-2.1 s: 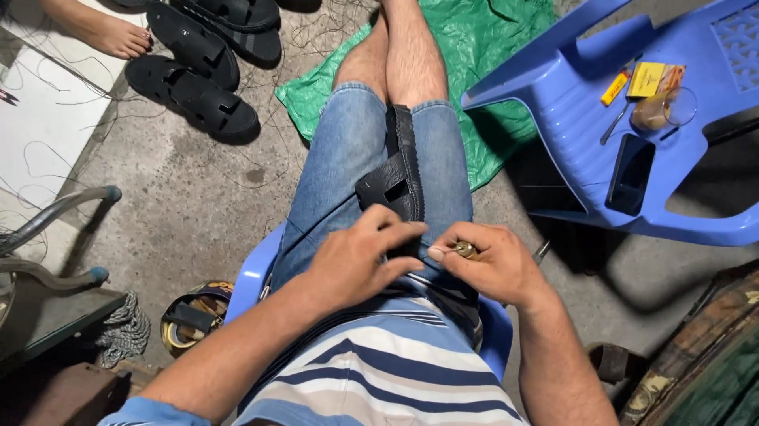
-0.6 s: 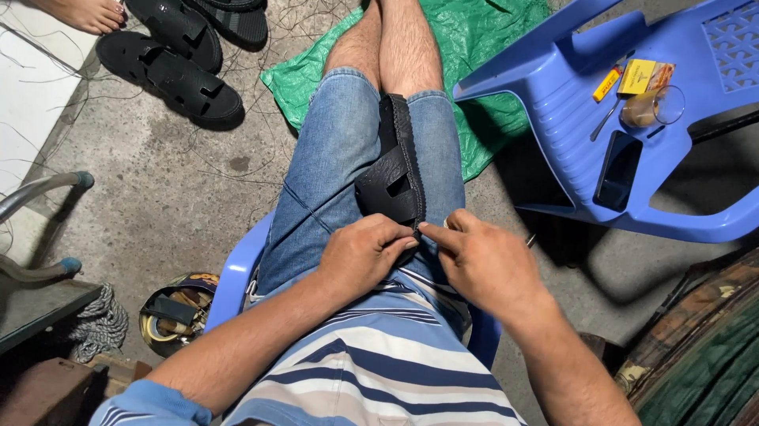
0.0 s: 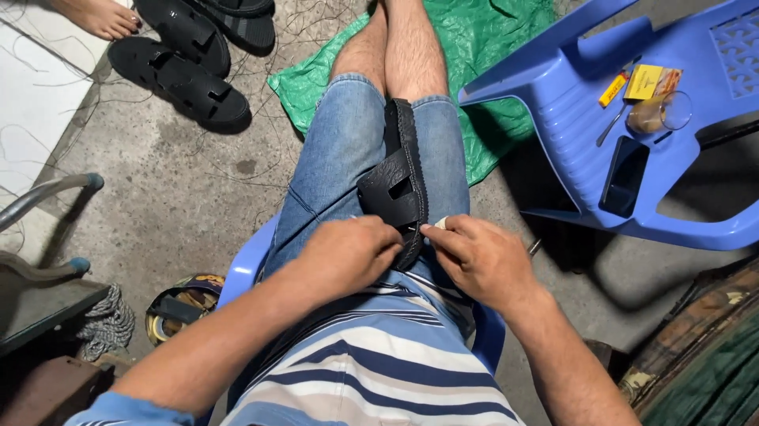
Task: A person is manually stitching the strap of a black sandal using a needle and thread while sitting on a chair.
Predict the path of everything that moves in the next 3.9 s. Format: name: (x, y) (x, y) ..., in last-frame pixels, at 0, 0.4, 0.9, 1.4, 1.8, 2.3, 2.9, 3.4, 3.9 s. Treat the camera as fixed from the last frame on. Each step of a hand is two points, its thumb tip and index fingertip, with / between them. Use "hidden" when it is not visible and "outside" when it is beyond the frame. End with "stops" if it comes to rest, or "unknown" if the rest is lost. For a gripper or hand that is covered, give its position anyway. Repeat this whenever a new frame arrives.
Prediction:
brass stitching awl: (435, 232) (441, 234) (448, 236) (456, 239) (432, 235) (434, 234) (431, 233) (428, 232) (469, 242)
left hand: (399, 247)/(398, 243) (405, 241)/(415, 232) (406, 238)/(421, 218) (355, 233)/(370, 220) (402, 246)/(404, 233) (410, 243)/(412, 236) (402, 242)/(410, 238) (392, 242)/(384, 229) (405, 224)/(419, 209)
right hand: (438, 246)/(424, 231) (439, 245)/(423, 233) (438, 253)/(422, 236) (466, 250)/(447, 230) (446, 250)/(423, 234) (441, 255)/(421, 234) (433, 249)/(421, 234) (433, 243)/(419, 233) (471, 259)/(457, 222)

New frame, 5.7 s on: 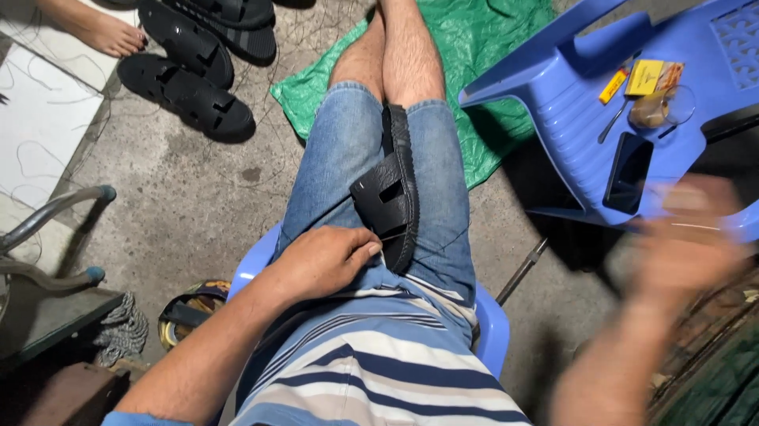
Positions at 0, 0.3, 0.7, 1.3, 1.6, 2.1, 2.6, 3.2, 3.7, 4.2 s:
brass stitching awl: (690, 225) (449, 238) (450, 234) (497, 194) (438, 232) (427, 231) (434, 230) (433, 225) (424, 225) (488, 234)
black sewing thread: (395, 237) (417, 235) (407, 236) (442, 203) (324, 224) hidden hidden hidden hidden (440, 249)
left hand: (376, 247)/(379, 249) (375, 291)/(392, 302) (392, 237)/(394, 240) (187, 134)/(199, 125) (262, 185)/(268, 167) (404, 244)/(404, 235) (415, 241)/(416, 234) (399, 233)/(411, 222) (398, 239)/(387, 232) (393, 235)/(394, 228)
right hand: (662, 196)/(678, 185) (419, 236)/(417, 229) (419, 234)/(417, 230) (504, 204)/(480, 186) (445, 243)/(423, 226) (445, 244)/(419, 231) (434, 239)/(424, 226) (431, 238)/(419, 226) (428, 237)/(417, 227) (506, 257)/(475, 227)

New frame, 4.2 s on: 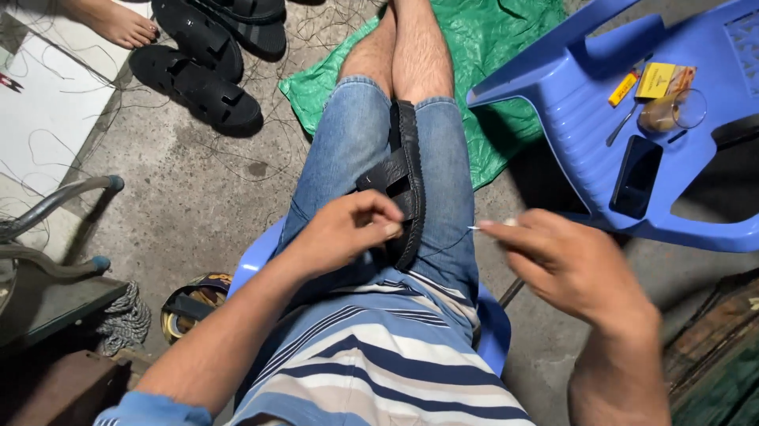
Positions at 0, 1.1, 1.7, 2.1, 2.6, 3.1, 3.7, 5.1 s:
brass stitching awl: (492, 231) (437, 228) (432, 222) (433, 219) (433, 222) (433, 227) (462, 233) (460, 224)
black sewing thread: (444, 245) hidden hidden hidden hidden hidden (405, 224) hidden
left hand: (397, 229)/(398, 222) (412, 238)/(417, 232) (384, 240)/(392, 238) (391, 232)/(381, 221) (397, 243)/(386, 236) (405, 235)/(403, 225) (392, 239)/(387, 223) (373, 287)/(392, 300)
right hand: (510, 255)/(480, 224) (445, 243)/(424, 226) (436, 234)/(425, 228) (431, 227)/(426, 222) (429, 228)/(424, 223) (443, 244)/(424, 229) (429, 236)/(430, 230) (434, 222)/(430, 216)

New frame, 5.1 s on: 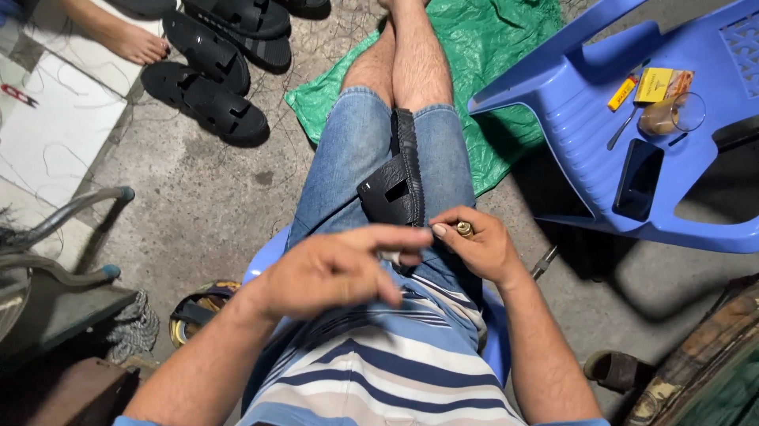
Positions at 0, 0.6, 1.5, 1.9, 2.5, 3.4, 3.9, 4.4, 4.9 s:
black slide sandal: (398, 188) (398, 188) (397, 214) (405, 229) (411, 184) (402, 191) (400, 181) stops
brass stitching awl: (464, 228) (460, 236) (453, 269) (460, 290) (460, 239) (569, 237) (440, 234) stops
black sewing thread: hidden (416, 232) hidden hidden hidden (453, 281) hidden hidden hidden
left hand: (380, 287)/(398, 299) (398, 236)/(400, 235) (411, 291)/(398, 265) (408, 315)/(410, 301) (413, 251)/(410, 249) (114, 189)/(107, 181) (402, 252)/(402, 230) (411, 246)/(414, 237) (413, 242)/(417, 233)
right hand: (438, 227)/(433, 221) (436, 237)/(429, 229) (428, 263)/(431, 257) (433, 284)/(435, 279) (436, 232)/(440, 230) (557, 233)/(562, 199) (450, 254)/(429, 231) (446, 257)/(426, 231) (441, 243)/(427, 225)

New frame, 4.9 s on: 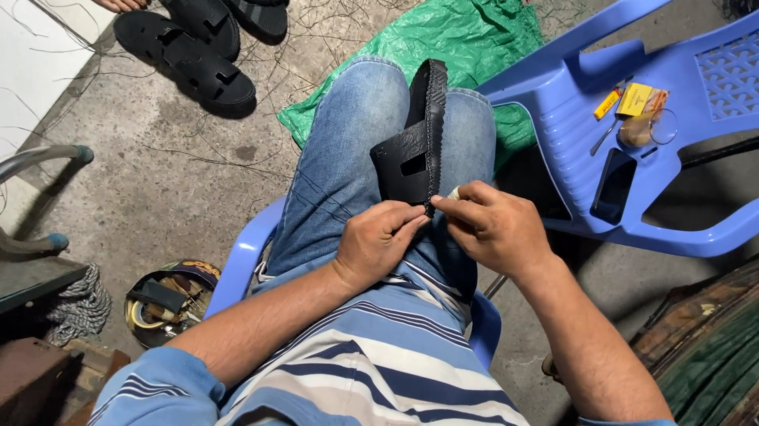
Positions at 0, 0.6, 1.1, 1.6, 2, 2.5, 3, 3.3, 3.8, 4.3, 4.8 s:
brass stitching awl: (446, 207) (447, 200) (450, 197) (447, 201) (514, 210) (474, 217) (434, 218) (605, 190) (477, 206) (475, 212) (487, 219)
black sewing thread: hidden hidden hidden hidden (465, 201) (429, 210) (394, 219) (461, 187) (443, 198) (425, 209) (414, 216)
left hand: (423, 216)/(429, 207) (408, 254)/(406, 247) (404, 216)/(391, 201) (416, 219)/(407, 212) (426, 199)/(415, 197) (429, 208)/(407, 191) (403, 236)/(395, 206) (396, 195)/(392, 207) (392, 215)/(399, 215) (410, 221)/(399, 214) (351, 218)/(364, 220)
right hand: (450, 219)/(438, 200) (450, 213)/(439, 199) (451, 207)/(444, 199) (452, 214)/(438, 203) (530, 246)/(498, 199) (445, 219)/(447, 213) (432, 224)/(420, 213) (632, 137)/(641, 162) (455, 204)/(457, 181) (446, 206)/(442, 201) (471, 222)/(460, 204)

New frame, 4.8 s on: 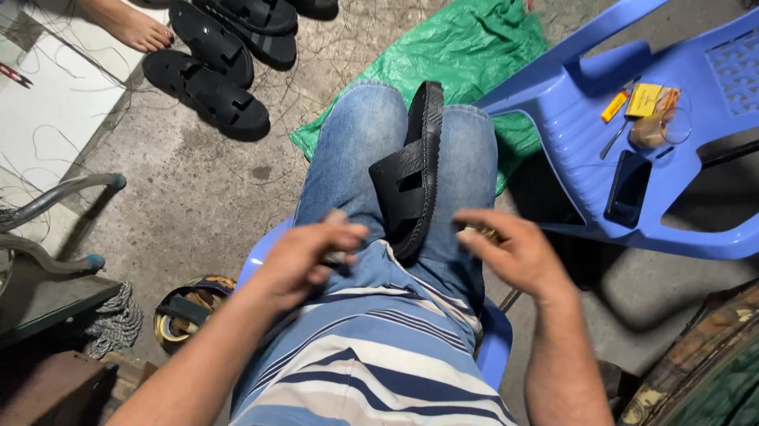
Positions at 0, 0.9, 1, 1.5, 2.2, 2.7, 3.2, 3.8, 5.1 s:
brass stitching awl: (480, 232) (449, 218) (450, 218) (444, 215) (434, 209) (433, 213) (478, 219) stops
black sewing thread: (409, 231) hidden hidden hidden (411, 218) (424, 219) (439, 220) hidden (426, 218)
left hand: (349, 235)/(363, 236) (421, 199)/(418, 197) (427, 195)/(425, 199) (402, 224)/(408, 195) (395, 226)/(399, 216) (403, 231)/(401, 214) (424, 219)/(429, 213) (419, 242)/(421, 236) (409, 226)/(405, 231)
right hand: (464, 235)/(453, 218) (460, 233)/(439, 215) (457, 239)/(436, 218) (453, 232)/(439, 219) (440, 211)/(429, 210) (445, 230)/(440, 224) (475, 232)/(446, 192) (448, 231)/(444, 229) (447, 220)/(445, 213)

